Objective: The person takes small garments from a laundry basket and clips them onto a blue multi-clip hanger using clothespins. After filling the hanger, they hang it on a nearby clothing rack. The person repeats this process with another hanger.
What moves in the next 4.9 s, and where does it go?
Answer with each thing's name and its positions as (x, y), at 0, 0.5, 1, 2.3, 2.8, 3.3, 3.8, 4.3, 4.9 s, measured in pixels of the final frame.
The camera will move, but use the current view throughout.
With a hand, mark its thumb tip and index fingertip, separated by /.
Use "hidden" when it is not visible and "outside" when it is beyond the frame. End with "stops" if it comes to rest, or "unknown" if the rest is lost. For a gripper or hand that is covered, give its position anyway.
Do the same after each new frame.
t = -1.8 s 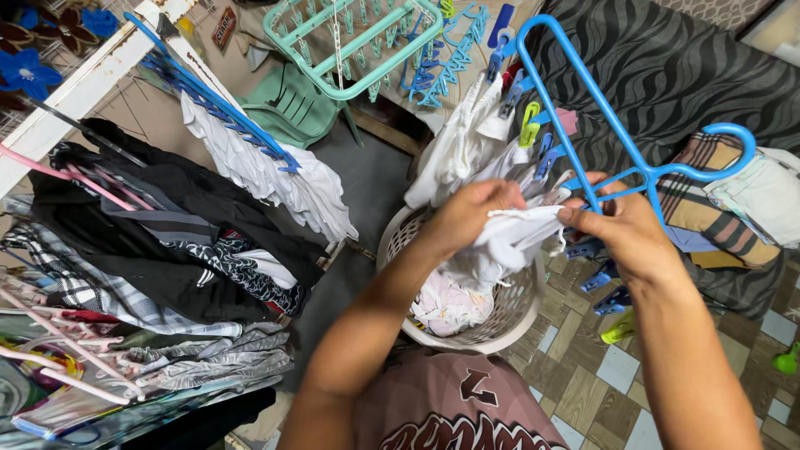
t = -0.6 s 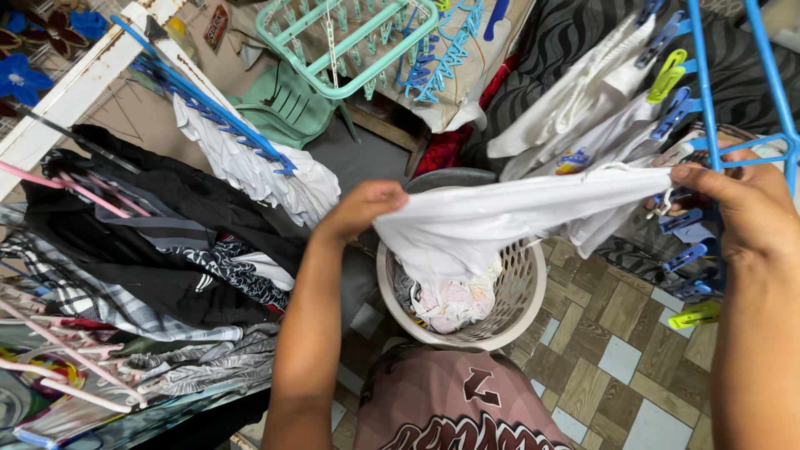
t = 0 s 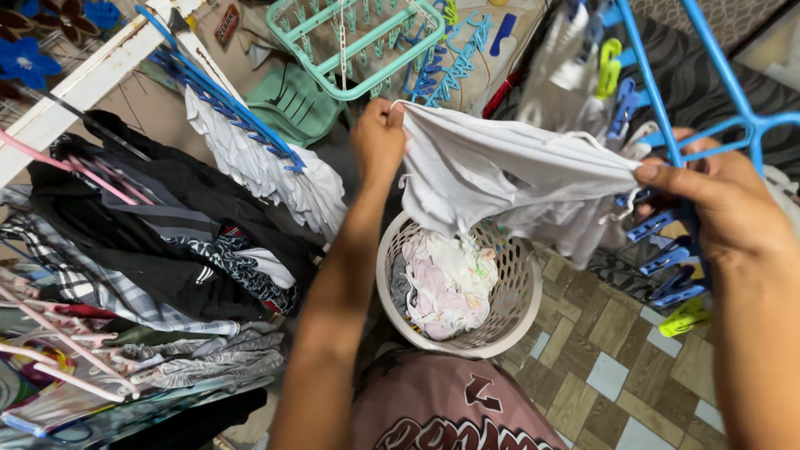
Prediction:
blue multi-clip hanger: (706, 135) (714, 41) (694, 33) (656, 175) (605, 202) (573, 199) (564, 203) (590, 220) (626, 200)
white baby garment with ties: (500, 165) (520, 160) (547, 154) (491, 242) (440, 280) (525, 286) (501, 272) (525, 262) (537, 252)
left hand: (401, 106)/(397, 110) (452, 169)/(407, 134) (522, 231)/(506, 223) (443, 232)/(446, 225) (488, 282)/(495, 268) (528, 255)/(526, 251) (524, 239)/(519, 231) (531, 179)/(524, 164) (594, 131)/(594, 105)
right hand: (648, 175)/(650, 158) (636, 113)/(638, 77) (620, 104)/(623, 72) (619, 205)/(619, 198) (581, 232)/(568, 219) (551, 222)/(544, 219) (531, 234)/(536, 221) (569, 226)/(570, 226) (603, 271)/(615, 275)

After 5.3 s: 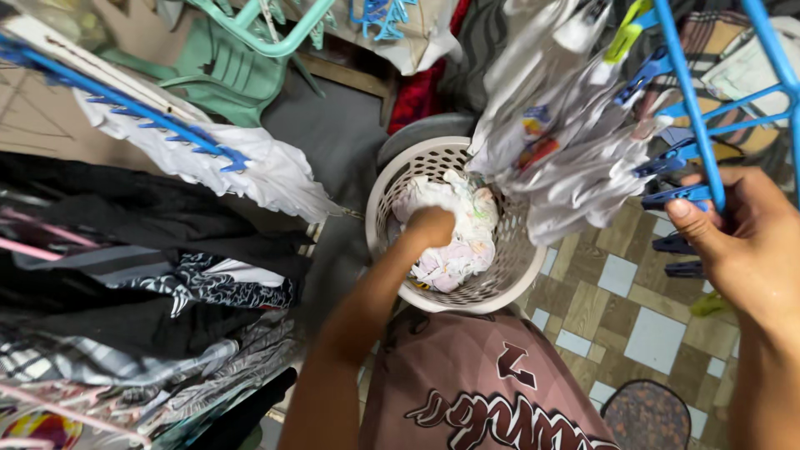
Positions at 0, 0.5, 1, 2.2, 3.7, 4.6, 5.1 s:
blue multi-clip hanger: (738, 110) (742, 132) (738, 114) (719, 128) (734, 105) (743, 98) (706, 99)
white baby garment with ties: (581, 198) (558, 203) (568, 199) (550, 195) (561, 173) (564, 170) (564, 182)
pale pink and white baby clothes: (456, 244) (433, 220) (446, 233) (426, 220) (426, 217) (422, 217) (452, 242)
left hand: (451, 235)/(446, 231) (467, 272)/(466, 270) (450, 191)/(449, 194) (462, 248)/(462, 244) (481, 222)/(481, 211) (478, 225)/(474, 223) (437, 201)/(434, 201)
right hand: (673, 206)/(693, 195) (665, 230)/(680, 212) (673, 211)/(681, 193) (657, 221)/(665, 205) (667, 197)/(680, 179) (683, 192)/(692, 177) (660, 192)/(667, 177)

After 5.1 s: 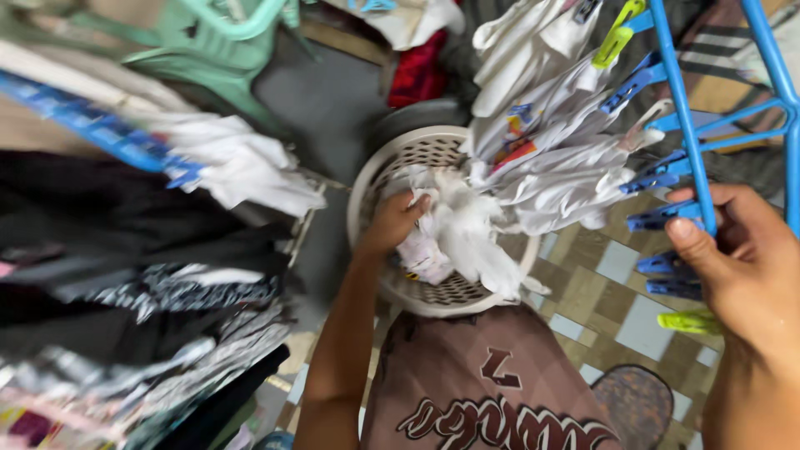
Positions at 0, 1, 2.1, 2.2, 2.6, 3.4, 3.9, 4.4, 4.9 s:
blue multi-clip hanger: (738, 119) (673, 164) (629, 119) (638, 118) (594, 145) (666, 119) (638, 98) (593, 106) (593, 102)
white baby garment with ties: (562, 202) (536, 236) hidden hidden hidden (542, 186) (500, 192) (512, 201) (489, 179)
small plain white garment: hidden hidden (545, 266) (566, 275) (535, 232) (582, 266) (498, 304) (476, 310) (503, 300)
pale pink and white baby clothes: (444, 244) (444, 247) outside stops
left hand: (427, 202)/(424, 201) (423, 219)/(422, 212) (553, 232)/(574, 225) (540, 214)/(574, 204) (473, 138)/(510, 129) (579, 261)/(578, 249) (548, 271)/(549, 261) (512, 282)/(507, 270) (520, 270)/(519, 263)
right hand: (671, 225)/(680, 205) (619, 260)/(624, 242) (566, 242)/(585, 189) (576, 234)/(589, 187) (565, 266)/(565, 219) (598, 260)/(613, 197) (597, 214)/(593, 183) (584, 194)/(577, 190) (569, 203)/(559, 188)

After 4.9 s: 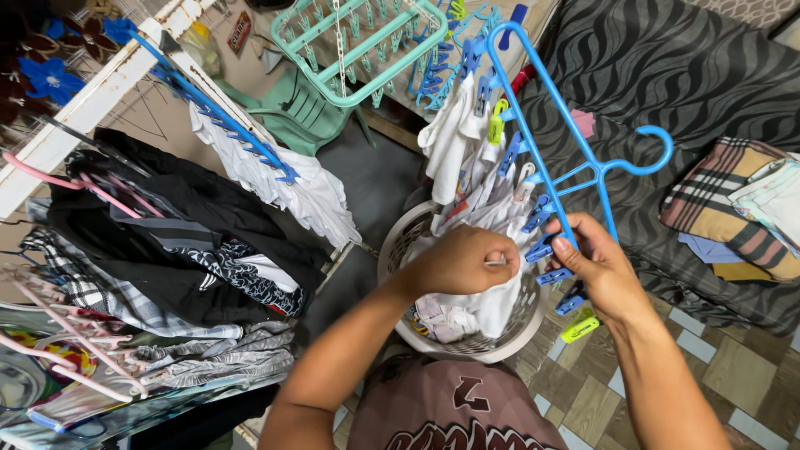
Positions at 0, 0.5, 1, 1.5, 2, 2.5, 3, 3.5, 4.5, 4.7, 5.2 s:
blue multi-clip hanger: (575, 175) (559, 181) (573, 178) (643, 213) (668, 219) (673, 243) (654, 249) (657, 258) (644, 200) (639, 205) (594, 180)
white baby garment with ties: (500, 215) (493, 209) (515, 228) (537, 247) (546, 232) (577, 242) (577, 243) (582, 258) (543, 246) (540, 251) (517, 245)
small plain white garment: (494, 297) (505, 280) (502, 279) (540, 271) (529, 257) (555, 260) (554, 263) (557, 277) (543, 274) (526, 282) (502, 278)
small white baby shirt: hidden hidden hidden hidden hidden hidden hidden hidden (462, 288) (400, 285) (390, 277)
pale pink and white baby clothes: (448, 318) (448, 318) (448, 318) (462, 299) (430, 290) (437, 296) (441, 304) (461, 316) (441, 318) stops
left hand: (510, 274)/(511, 271) (512, 253)/(512, 251) (530, 249)/(527, 236) (459, 295)/(462, 297) (457, 326)/(456, 326) (452, 302)/(452, 298) (444, 293)/(438, 281) (469, 284)/(459, 280) (436, 267)/(426, 261) (393, 265)/(379, 269) (375, 282)/(373, 274)
right hand: (554, 241)/(549, 232) (537, 247)/(538, 234) (547, 254)/(560, 234) (624, 260)/(637, 254) (635, 268)/(646, 265) (656, 273)/(665, 272) (656, 277)/(662, 275) (661, 279)/(664, 275) (630, 264)/(637, 255) (625, 272)/(632, 256) (602, 256)/(613, 247)

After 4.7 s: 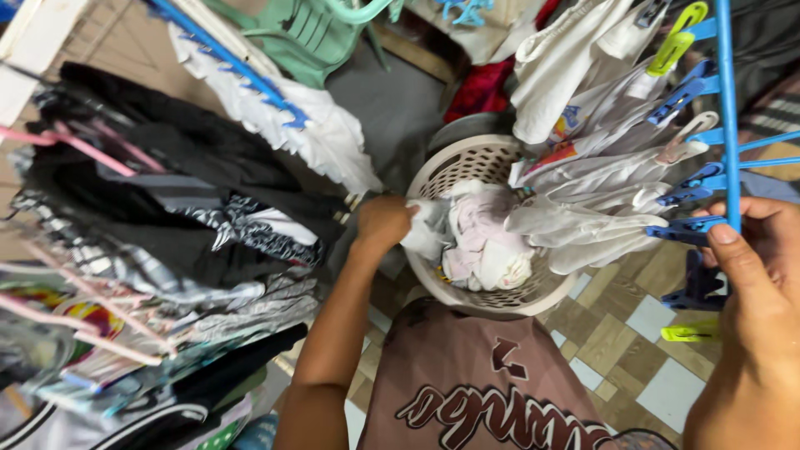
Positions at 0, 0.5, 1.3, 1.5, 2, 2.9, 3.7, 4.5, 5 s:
blue multi-clip hanger: (756, 144) (694, 109) (587, 139) (599, 140) (632, 119) (671, 90) (480, 163) (497, 180) (513, 123)
white baby garment with ties: (606, 200) (574, 192) hidden hidden hidden (562, 185) hidden hidden hidden
small plain white garment: (585, 235) (553, 228) hidden hidden hidden (557, 230) hidden hidden hidden
small white baby shirt: (425, 228) (412, 217) (517, 190) (504, 193) (538, 201) (440, 226) (465, 237) (489, 255) (511, 271)
left hand: (417, 208)/(401, 212) (396, 223)/(392, 213) (497, 194)/(513, 134) (505, 184)/(505, 125) (499, 183)/(495, 174) (441, 214)/(419, 213) (532, 234)/(526, 232) (521, 252)/(508, 242) (506, 249)/(506, 245)
right hand: (720, 229)/(730, 209) (690, 208)/(703, 196) (546, 261)/(549, 237) (566, 242)/(567, 230) (597, 205)/(592, 183) (644, 187)/(651, 140) (505, 221)/(494, 186) (518, 222)/(518, 235) (549, 200)/(546, 192)

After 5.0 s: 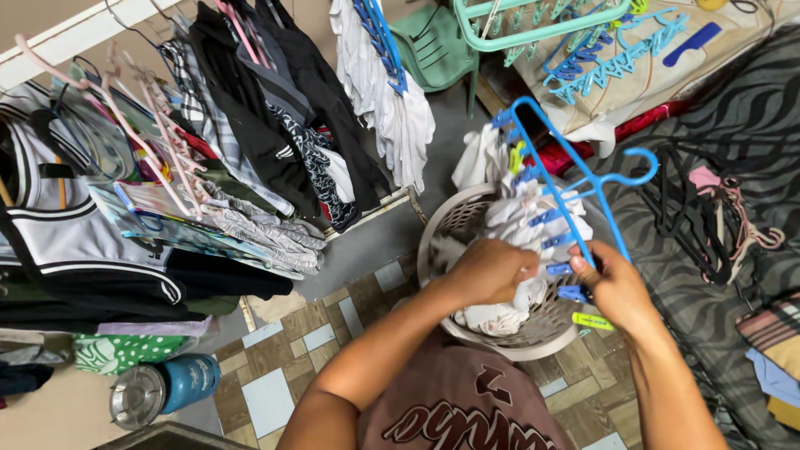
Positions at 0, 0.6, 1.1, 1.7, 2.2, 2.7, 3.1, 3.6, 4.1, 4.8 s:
blue multi-clip hanger: (575, 188) (598, 191) (706, 177) (766, 268) (776, 296) outside (778, 221) (774, 275) (775, 251) (646, 199)
white baby garment with ties: hidden hidden (577, 224) (654, 268) (668, 267) (636, 263) (613, 252) (608, 294) (612, 275) hidden
small plain white garment: hidden hidden (580, 251) (669, 303) (687, 298) (655, 295) (627, 284) (623, 325) (627, 305) hidden
small white baby shirt: (519, 297) (526, 304) (559, 277) (637, 324) (641, 314) (618, 314) (605, 302) (598, 346) (600, 327) hidden
gray garment with yellow trim: hidden hidden hidden (449, 269) (508, 250) (491, 257) (491, 257) (491, 257) (491, 257) hidden
left hand: (524, 278)/(526, 274) (557, 271)/(565, 268) (515, 200)/(518, 202) (477, 264)/(468, 248) (476, 270)/(466, 261) (463, 274)/(453, 270) (458, 267)/(449, 263) (457, 258)/(448, 253) (466, 264)/(447, 252) (480, 216)/(512, 217)
right hand: (575, 262)/(574, 257) (580, 280)/(584, 271) (659, 270)/(664, 268) (761, 321)/(750, 319) (784, 350)/(774, 346) (787, 342)/(780, 335) (737, 321)/(730, 311) (734, 366)/(725, 359) (731, 347)/(722, 331) (584, 293)/(602, 282)

